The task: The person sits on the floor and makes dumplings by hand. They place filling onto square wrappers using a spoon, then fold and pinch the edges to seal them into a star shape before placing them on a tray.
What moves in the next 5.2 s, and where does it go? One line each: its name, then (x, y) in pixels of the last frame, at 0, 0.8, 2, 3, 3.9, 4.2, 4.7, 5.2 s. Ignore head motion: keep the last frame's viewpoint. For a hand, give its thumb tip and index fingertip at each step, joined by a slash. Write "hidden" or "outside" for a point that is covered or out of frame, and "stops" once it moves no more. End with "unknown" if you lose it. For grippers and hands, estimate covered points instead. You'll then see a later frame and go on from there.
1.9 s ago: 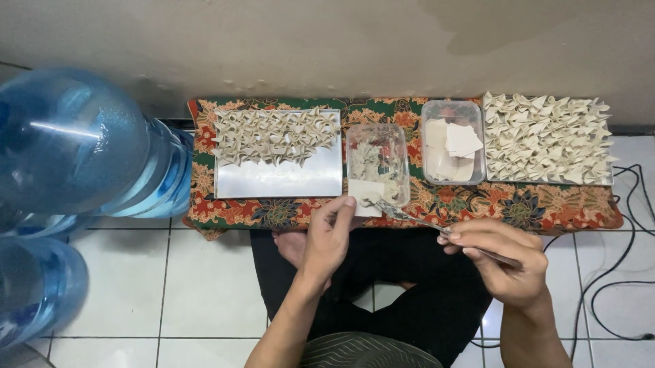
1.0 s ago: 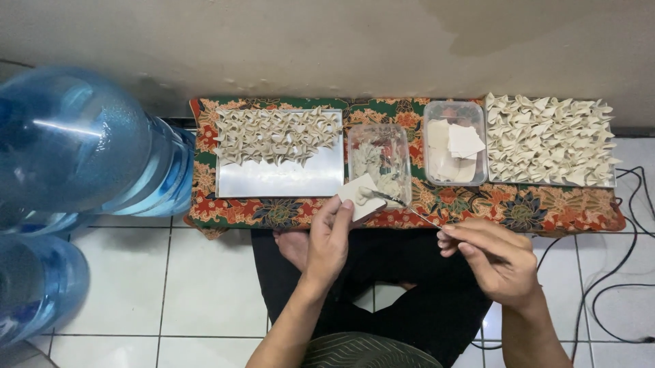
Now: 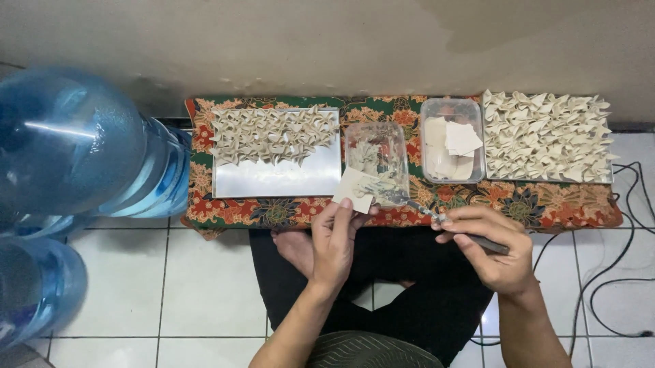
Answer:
square dumpling wrapper: (356, 190) (364, 188) (369, 200) (367, 200) (365, 203) (364, 205) (368, 208) (370, 205)
metal fork-like spoon: (435, 216) (437, 217) (460, 208) (437, 240) (447, 228) (451, 221) (467, 226) (463, 230)
left hand: (348, 204)/(366, 202) (353, 201)/(367, 185) (350, 211)/(363, 228) (351, 206)/(364, 204) (348, 210)/(369, 215) (346, 209)/(370, 214) (356, 221)/(363, 236) (352, 211)/(364, 232)
right hand: (457, 237)/(448, 230) (457, 244)/(450, 216) (494, 207)/(482, 203) (454, 270)/(450, 256) (478, 241)/(462, 229) (487, 228)/(472, 221) (491, 237)/(482, 221) (486, 244)/(477, 237)

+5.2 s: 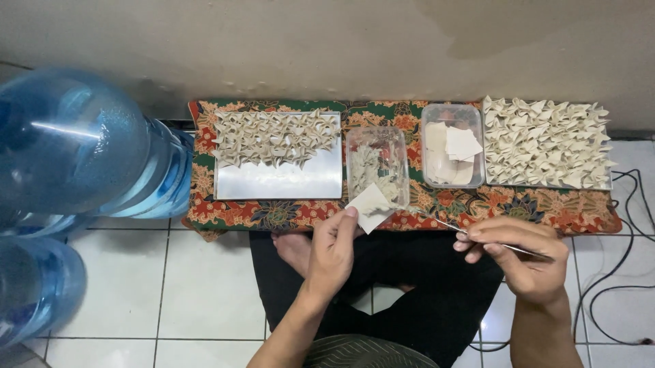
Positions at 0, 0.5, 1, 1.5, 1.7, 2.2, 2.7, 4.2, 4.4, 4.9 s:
square dumpling wrapper: (370, 208) (376, 211) (371, 206) (377, 218) (378, 216) (370, 208) (373, 209) (358, 202) (357, 202) (364, 211)
metal fork-like spoon: (463, 232) (459, 239) (453, 237) (460, 232) (464, 232) (466, 227) (465, 233) (453, 243) stops
left hand: (353, 213)/(364, 234) (358, 214)/(373, 219) (355, 212)/(376, 212) (359, 216)/(366, 235) (360, 215)/(366, 236) (353, 212)/(368, 226) (360, 217)/(377, 221) (342, 209)/(368, 201) (346, 213)/(369, 205) (350, 214)/(356, 234)
right hand: (485, 245)/(476, 239) (475, 258)/(468, 249) (476, 253)/(466, 241) (504, 238)/(473, 229) (505, 230)/(477, 227) (493, 235)/(477, 225) (481, 243)/(472, 231) (463, 257)/(456, 253) (461, 260)/(454, 252) (465, 257)/(457, 243)

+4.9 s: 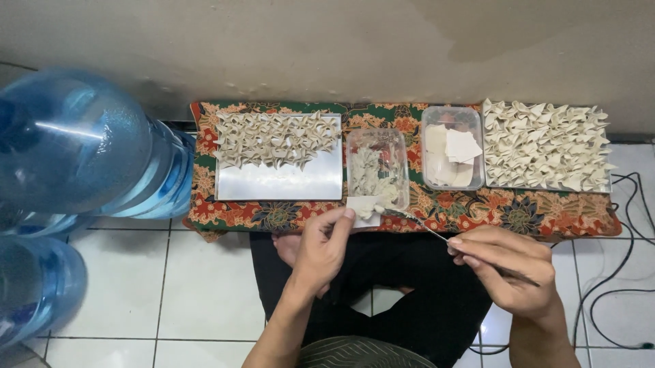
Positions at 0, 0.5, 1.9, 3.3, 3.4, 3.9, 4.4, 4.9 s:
metal fork-like spoon: (452, 243) (451, 241) (463, 240) (459, 248) (447, 252) (447, 250) (456, 245) (466, 247)
left hand: (351, 215)/(357, 235) (356, 216)/(374, 216) (349, 214)/(372, 219) (345, 211)/(356, 232) (347, 210)/(368, 221) (350, 212)/(372, 210) (354, 214)/(376, 219) (355, 215)/(376, 219)
right hand: (465, 259)/(456, 244) (461, 263)/(452, 250) (483, 256)/(469, 251) (480, 267)/(476, 256) (468, 270)/(462, 262) (464, 265)/(460, 257) (475, 259)/(470, 246) (488, 263)/(482, 249)

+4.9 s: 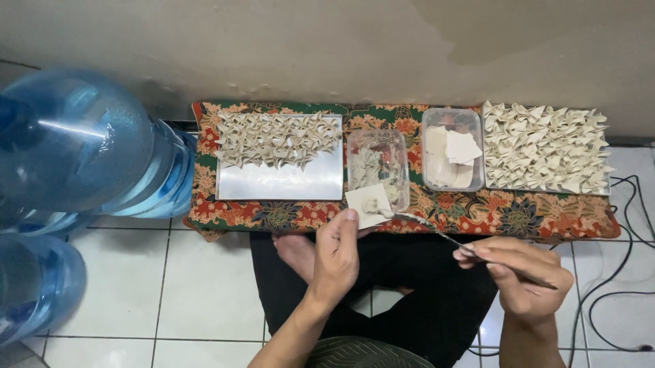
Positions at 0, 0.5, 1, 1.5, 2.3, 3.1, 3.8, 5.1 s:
square dumpling wrapper: (369, 205) (368, 207) (371, 208) (371, 207) (362, 208) (391, 220) (392, 215) (401, 227)
metal fork-like spoon: (466, 248) (460, 247) (461, 235) (462, 242) (413, 194) stops
left hand: (355, 216)/(375, 219) (353, 215)/(375, 219) (356, 217)/(360, 240) (354, 215)/(360, 240) (346, 211)/(361, 239) (375, 225)/(382, 252) (378, 228)/(395, 227) (393, 238)/(388, 216)
right hand: (487, 264)/(482, 251) (478, 260)/(474, 249) (484, 250)/(479, 238) (486, 254)/(481, 240) (424, 207)/(416, 203) (402, 235)/(409, 222) (401, 230)/(406, 218) (412, 236)/(414, 225)

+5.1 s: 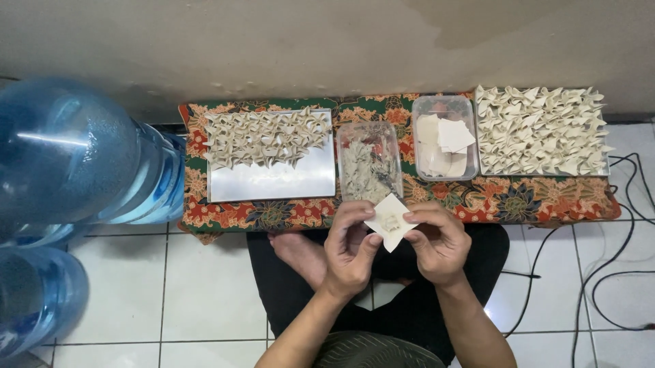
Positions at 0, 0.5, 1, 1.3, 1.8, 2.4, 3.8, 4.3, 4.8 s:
square dumpling wrapper: (390, 221) (384, 220) (385, 222) (385, 223) (384, 223) (385, 228) (387, 232) (387, 236) (389, 240)
left hand: (381, 232)/(376, 211) (374, 226)/(366, 215) (375, 228)/(367, 219) (378, 230)/(369, 219) (378, 229)/(368, 219) (384, 235)/(370, 227) (380, 234)/(370, 224) (382, 239)/(369, 231) (386, 241)/(373, 236)
right hand: (401, 230)/(404, 218) (396, 232)/(399, 217) (397, 233)/(400, 219) (395, 232)/(399, 218) (394, 230)/(397, 218) (396, 232)/(395, 217) (396, 239)/(398, 223) stops

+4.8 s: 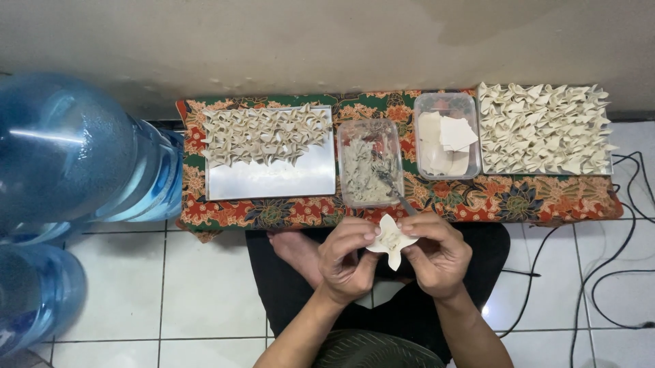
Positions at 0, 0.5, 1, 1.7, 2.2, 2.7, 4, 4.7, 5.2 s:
right hand: (397, 242)/(401, 230) (398, 243)/(401, 232) (400, 251)/(412, 240) (400, 253)/(412, 240) (398, 250)/(415, 234) (397, 247)/(416, 228) (391, 245)/(406, 235) (390, 245)/(391, 232) (391, 244)/(392, 233)

